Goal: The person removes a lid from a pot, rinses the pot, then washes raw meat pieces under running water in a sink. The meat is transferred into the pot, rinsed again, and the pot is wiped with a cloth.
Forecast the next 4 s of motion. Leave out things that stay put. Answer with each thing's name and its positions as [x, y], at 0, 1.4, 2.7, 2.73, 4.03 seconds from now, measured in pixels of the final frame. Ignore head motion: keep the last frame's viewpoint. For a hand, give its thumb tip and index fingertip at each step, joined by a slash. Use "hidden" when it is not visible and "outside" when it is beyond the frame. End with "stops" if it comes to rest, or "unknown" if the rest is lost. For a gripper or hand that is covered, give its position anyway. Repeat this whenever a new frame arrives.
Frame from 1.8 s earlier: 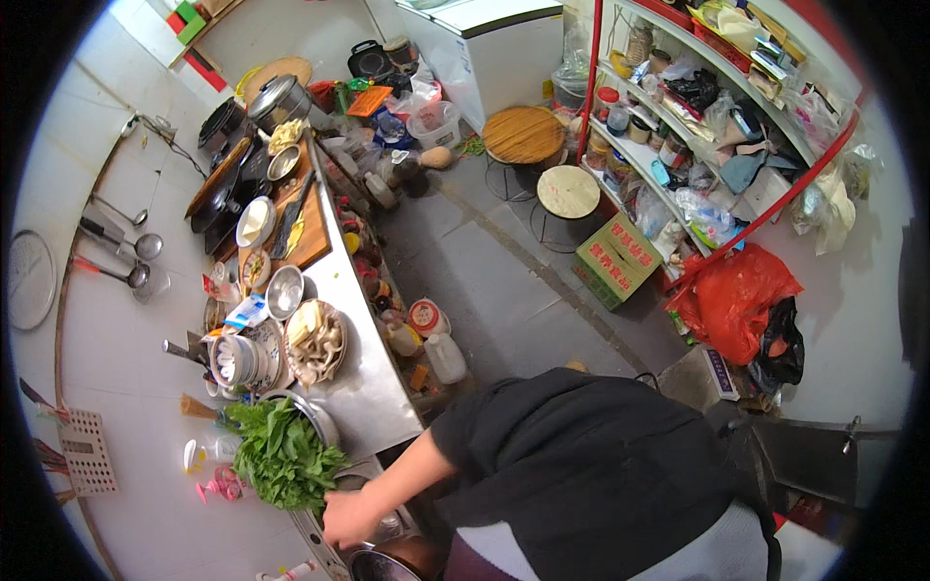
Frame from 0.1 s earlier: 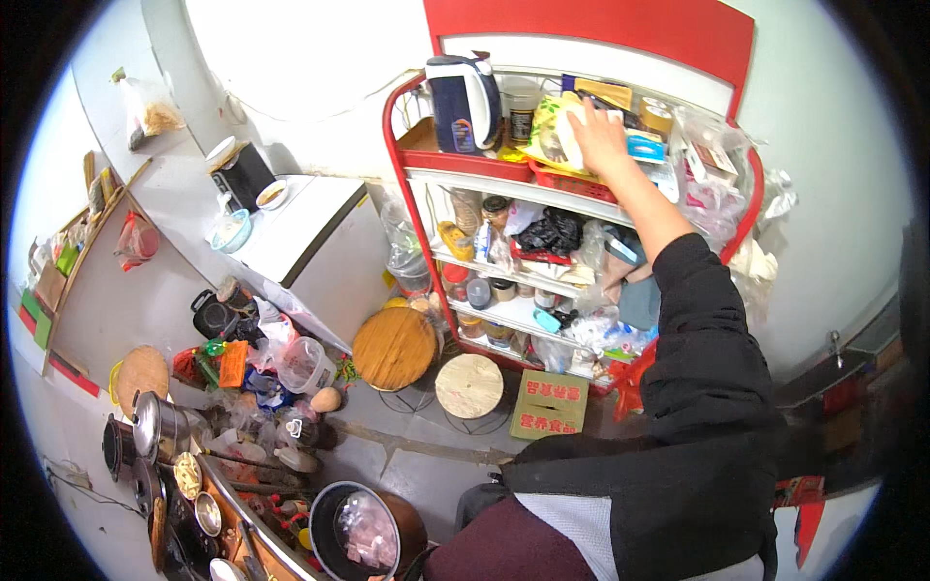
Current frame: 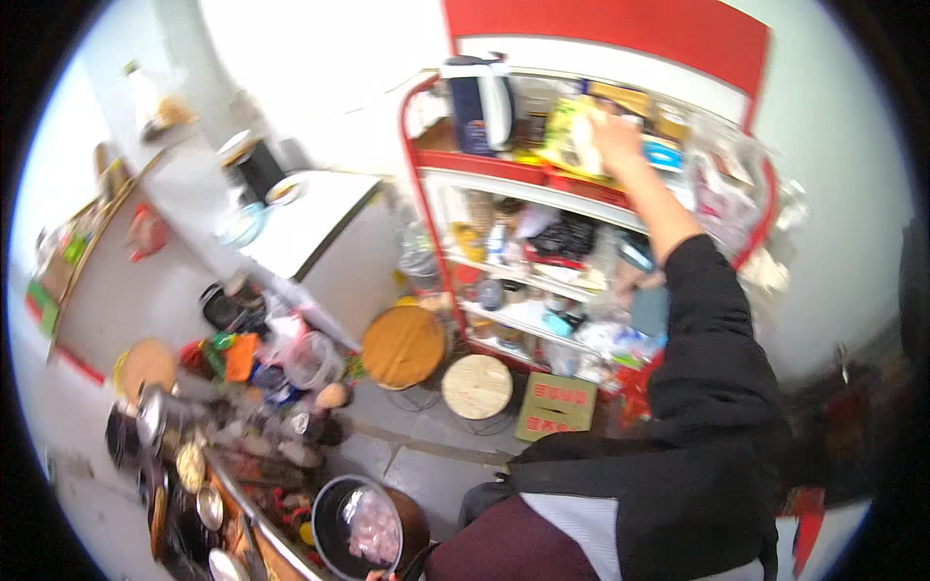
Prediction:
copper-colored inner cooker pot with meat: [369, 527] [396, 384] [339, 383] [333, 381] [291, 233]
white cloth: [587, 134] [463, 334] [405, 390] [397, 388] [297, 273]
left hand: [378, 562]/[386, 565] [353, 469]/[361, 466] [339, 452]/[340, 449] [332, 446]/[333, 443] [282, 269]/[285, 276]
right hand: [596, 138]/[589, 119] [410, 319]/[391, 318] [397, 369]/[383, 374] [390, 366]/[377, 372] [329, 266]/[321, 273]

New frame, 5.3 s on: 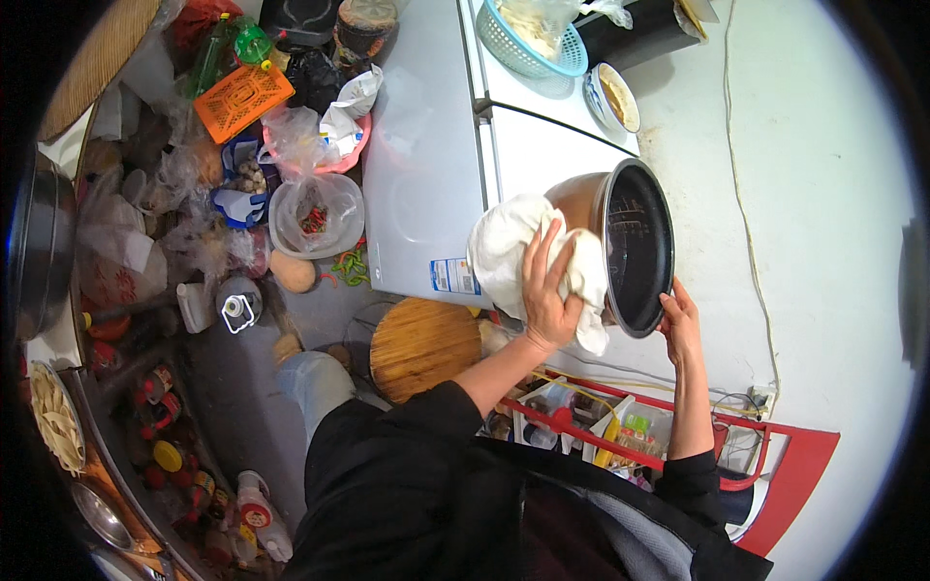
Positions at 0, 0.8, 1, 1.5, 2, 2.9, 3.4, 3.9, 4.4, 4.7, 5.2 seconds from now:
copper-colored inner cooker pot with meat: [613, 244] [600, 249] [607, 239] [607, 239] [595, 229] [595, 193] [577, 210] [583, 271] [452, 337] [300, 402] [171, 466]
white cloth: [530, 264] [514, 284] [550, 370] [570, 355] [610, 295] [610, 279] [585, 226] [431, 305] [413, 261] [303, 456] [639, 139]
left hand: [581, 280]/[573, 234] [539, 268]/[534, 259] [549, 352]/[543, 337] [544, 246]/[514, 219] [522, 215]/[517, 200] [521, 168]/[511, 183] [499, 171]/[499, 181] [429, 267]/[451, 273] [262, 422]/[267, 426] [220, 485]/[212, 473] [204, 519]/[191, 501]
right hand: [662, 294]/[665, 273] [658, 316]/[658, 302] [637, 342]/[620, 333] [590, 355]/[585, 335] [593, 284]/[612, 277] [609, 258]/[628, 255] [630, 191]/[610, 166] [519, 179]/[494, 152] [417, 210]/[395, 187] [299, 352]/[284, 314] [628, 160]/[649, 135]

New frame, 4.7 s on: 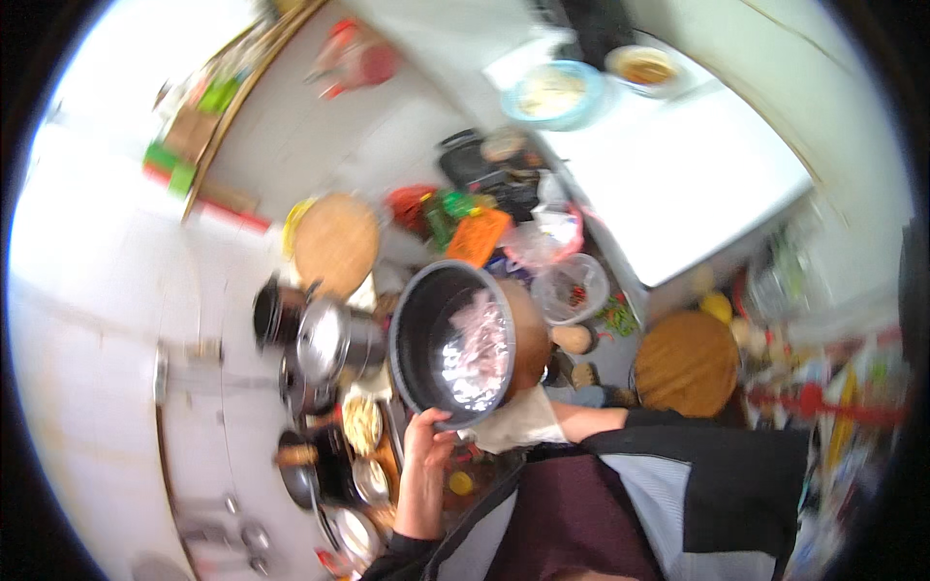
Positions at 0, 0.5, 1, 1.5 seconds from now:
copper-colored inner cooker pot with meat: [468, 344] [424, 407] [353, 399] [234, 337]
white cloth: [517, 421] [628, 103] hidden hidden
left hand: [445, 412]/[443, 406] [440, 455]/[437, 446] [364, 442]/[367, 435] [238, 362]/[245, 363]
right hand: [508, 351]/[504, 336] [637, 122]/[630, 92] [366, 338]/[364, 335] [232, 269]/[233, 271]

